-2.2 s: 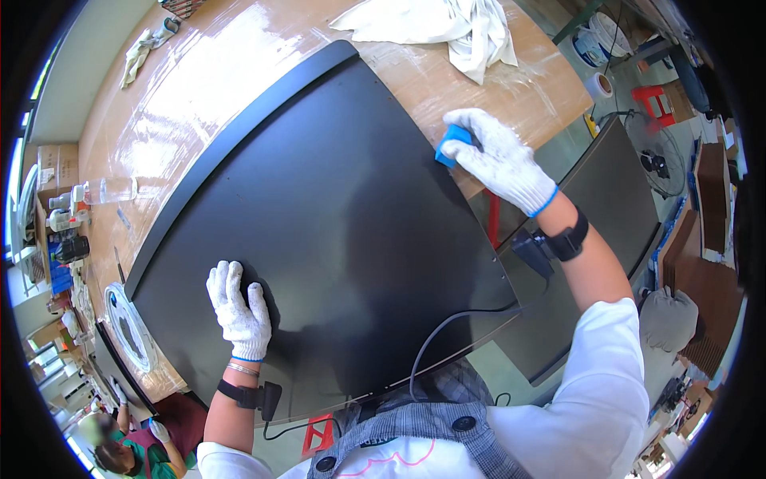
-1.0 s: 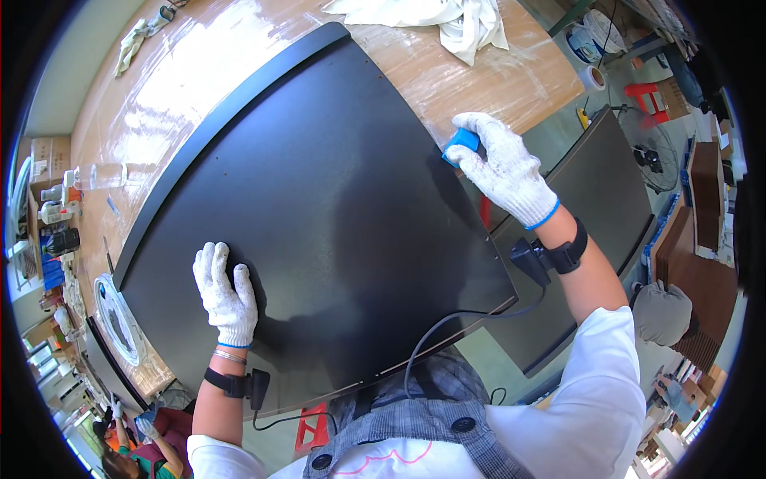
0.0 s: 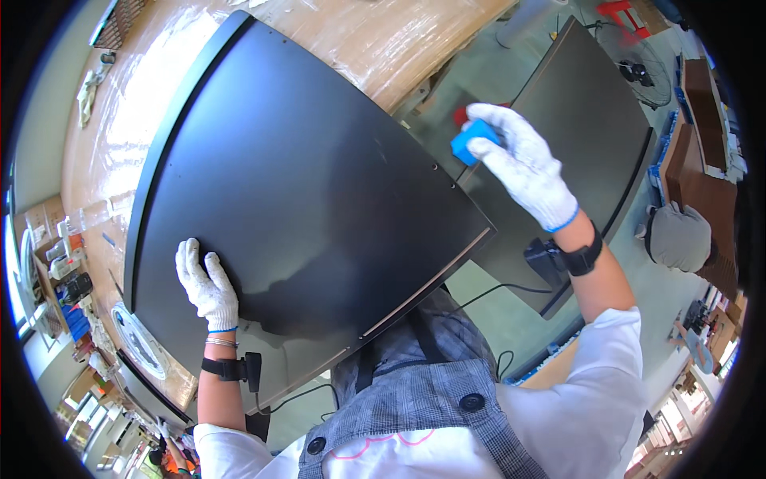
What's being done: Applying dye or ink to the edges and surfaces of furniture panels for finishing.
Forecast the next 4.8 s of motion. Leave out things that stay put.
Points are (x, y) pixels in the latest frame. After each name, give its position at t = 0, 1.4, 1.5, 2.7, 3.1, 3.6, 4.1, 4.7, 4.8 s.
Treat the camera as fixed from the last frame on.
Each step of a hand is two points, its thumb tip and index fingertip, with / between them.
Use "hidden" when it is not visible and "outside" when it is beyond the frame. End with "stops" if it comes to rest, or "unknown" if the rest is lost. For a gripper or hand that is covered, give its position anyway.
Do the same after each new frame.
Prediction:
blue sponge applicator block: (474, 141) (508, 221) (513, 223) (488, 195) (471, 174) (510, 231) (505, 238) (439, 299) (453, 284)
right hand: (475, 146)/(472, 114) (498, 226)/(500, 193) (506, 234)/(507, 201) (485, 206)/(491, 174) (471, 187)/(474, 153) (504, 241)/(524, 214) (488, 249)/(515, 235) (436, 296)/(456, 287) (446, 286)/(468, 276)

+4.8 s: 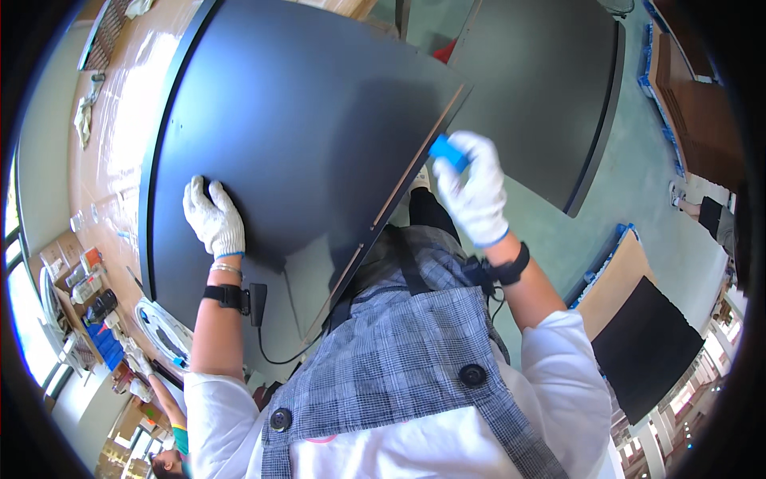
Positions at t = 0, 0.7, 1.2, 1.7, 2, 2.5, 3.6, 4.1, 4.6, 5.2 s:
blue sponge applicator block: (449, 153) (377, 256) (347, 291) (330, 314) (310, 351) (299, 367) (298, 375) (306, 368) (300, 371) (305, 364)
left hand: (213, 185)/(198, 179) (228, 271)/(214, 258) (284, 375)/(279, 364) (294, 394)/(292, 384) (281, 396)/(280, 387) (272, 394)/(272, 385) (270, 393)/(271, 383) (268, 395)/(269, 385) stops
right hand: (442, 159)/(460, 140) (376, 257)/(382, 242) (348, 291)/(350, 279) (329, 316)/(331, 307) (308, 350)/(308, 346) (300, 367)/(298, 363) (299, 374)/(294, 375) (305, 368)/(302, 368) (300, 374)/(300, 370) (302, 368)/(306, 360)

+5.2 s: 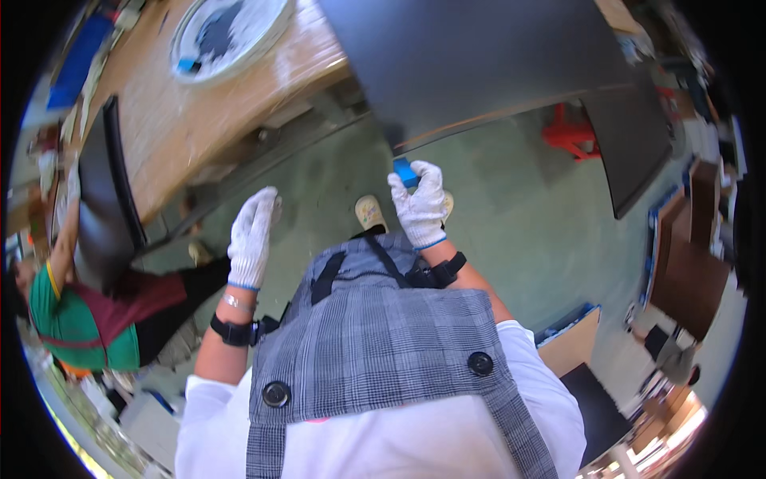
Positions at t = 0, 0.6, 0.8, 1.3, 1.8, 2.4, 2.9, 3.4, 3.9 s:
blue sponge applicator block: (406, 172) (557, 143) (599, 121) (606, 86) (602, 89) (604, 86) (602, 90) (632, 82) (546, 14)
left hand: (265, 202)/(271, 194) (316, 143)/(312, 131) (398, 114)/(381, 101) (450, 102)/(424, 89) (449, 100)/(422, 91) (446, 100)/(420, 93) (444, 105)/(419, 96) (453, 109)/(431, 98) (416, 112)/(396, 101)
right hand: (392, 178)/(417, 165) (560, 145)/(559, 142) (599, 122)/(595, 119) (602, 85)/(598, 84) (595, 87)/(596, 85) (597, 88)/(601, 85) (594, 89)/(596, 86) (632, 90)/(626, 80) (555, 17)/(540, 9)

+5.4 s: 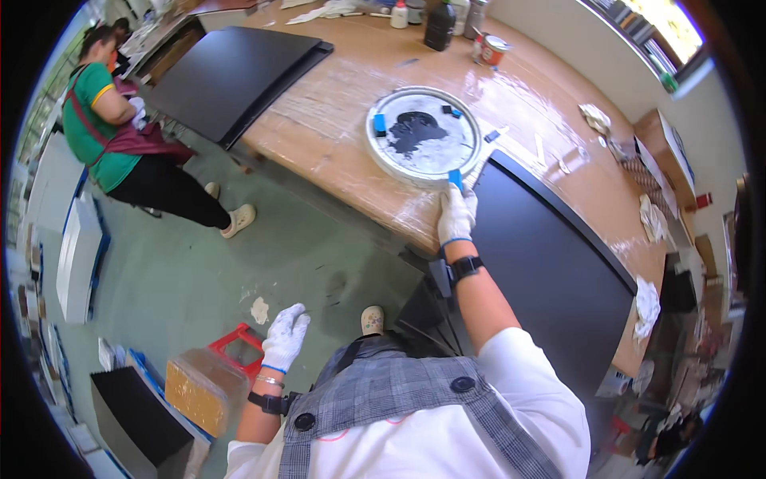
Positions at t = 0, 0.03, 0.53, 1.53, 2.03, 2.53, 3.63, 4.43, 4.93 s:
blue sponge applicator block: (455, 178) (457, 178) (464, 173) (466, 162) (470, 170) stops
large black furniture panel with raised lip: (539, 275) (539, 275) (539, 275) (539, 275) (539, 275) (525, 292) (612, 166) (596, 160) (552, 197)
left hand: (305, 319)/(300, 310) (303, 320)/(298, 311) (298, 331)/(293, 322) (291, 320)/(291, 314) (362, 293)/(363, 280) (405, 285)/(418, 256) (585, 82)/(571, 73) (543, 41)/(523, 31) (515, 116)/(528, 139)
right hand: (452, 185)/(459, 181) (452, 183)/(460, 179) (451, 174)/(465, 171) (453, 170)/(465, 165) (533, 295)/(520, 305) (507, 379)/(503, 377) (699, 257)/(697, 231) (693, 292)/(685, 286) (666, 337)/(669, 326)

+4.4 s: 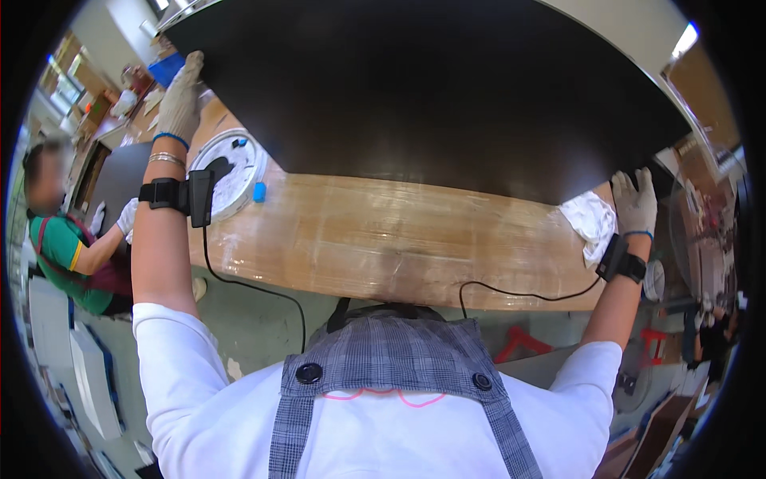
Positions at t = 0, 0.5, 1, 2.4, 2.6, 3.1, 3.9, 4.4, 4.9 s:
large black furniture panel with raised lip: (425, 90) (380, 166) (367, 274) (235, 400) outside hidden hidden hidden hidden
left hand: (203, 60)/(199, 62) (187, 152)/(218, 154) (248, 309)/(255, 307) outside/(210, 470) unknown
right hand: (647, 170)/(635, 167) (639, 244)/(639, 228) (599, 339)/(600, 319) (312, 407)/(317, 398) (280, 457)/(288, 447) outside outside outside outside

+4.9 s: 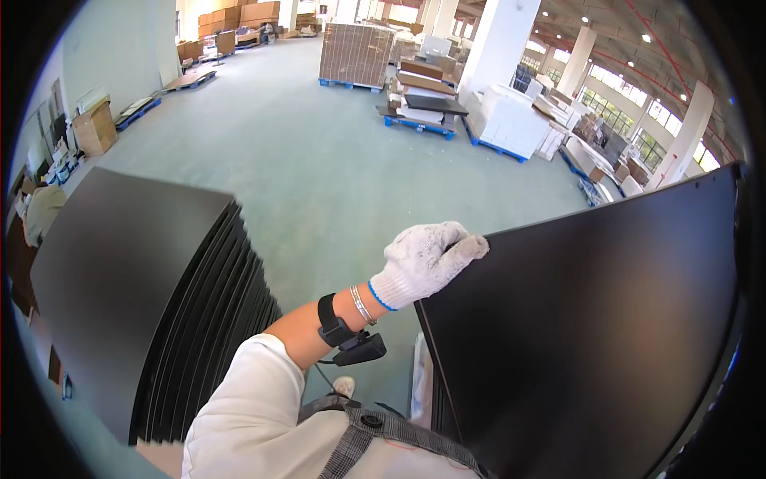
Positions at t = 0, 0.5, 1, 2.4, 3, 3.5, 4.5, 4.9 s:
large black furniture panel with raised lip: (586, 353) (554, 318) (542, 259) (531, 379) (503, 362) (506, 378) (470, 419) (471, 429)
left hand: (476, 246)/(467, 251) (483, 221)/(475, 228) (491, 176)/(482, 185) (588, 306)/(577, 302) (584, 315)/(577, 311) (586, 319)/(575, 316) (552, 325)/(541, 322) (554, 332)/(548, 333)
right hand: (465, 400)/(450, 396) (486, 380)/(472, 375) (522, 378)/(511, 377) (369, 448)/(368, 443) (339, 349)/(334, 342) (345, 377)/(340, 359) (341, 366)/(346, 368) (340, 379)/(339, 376)

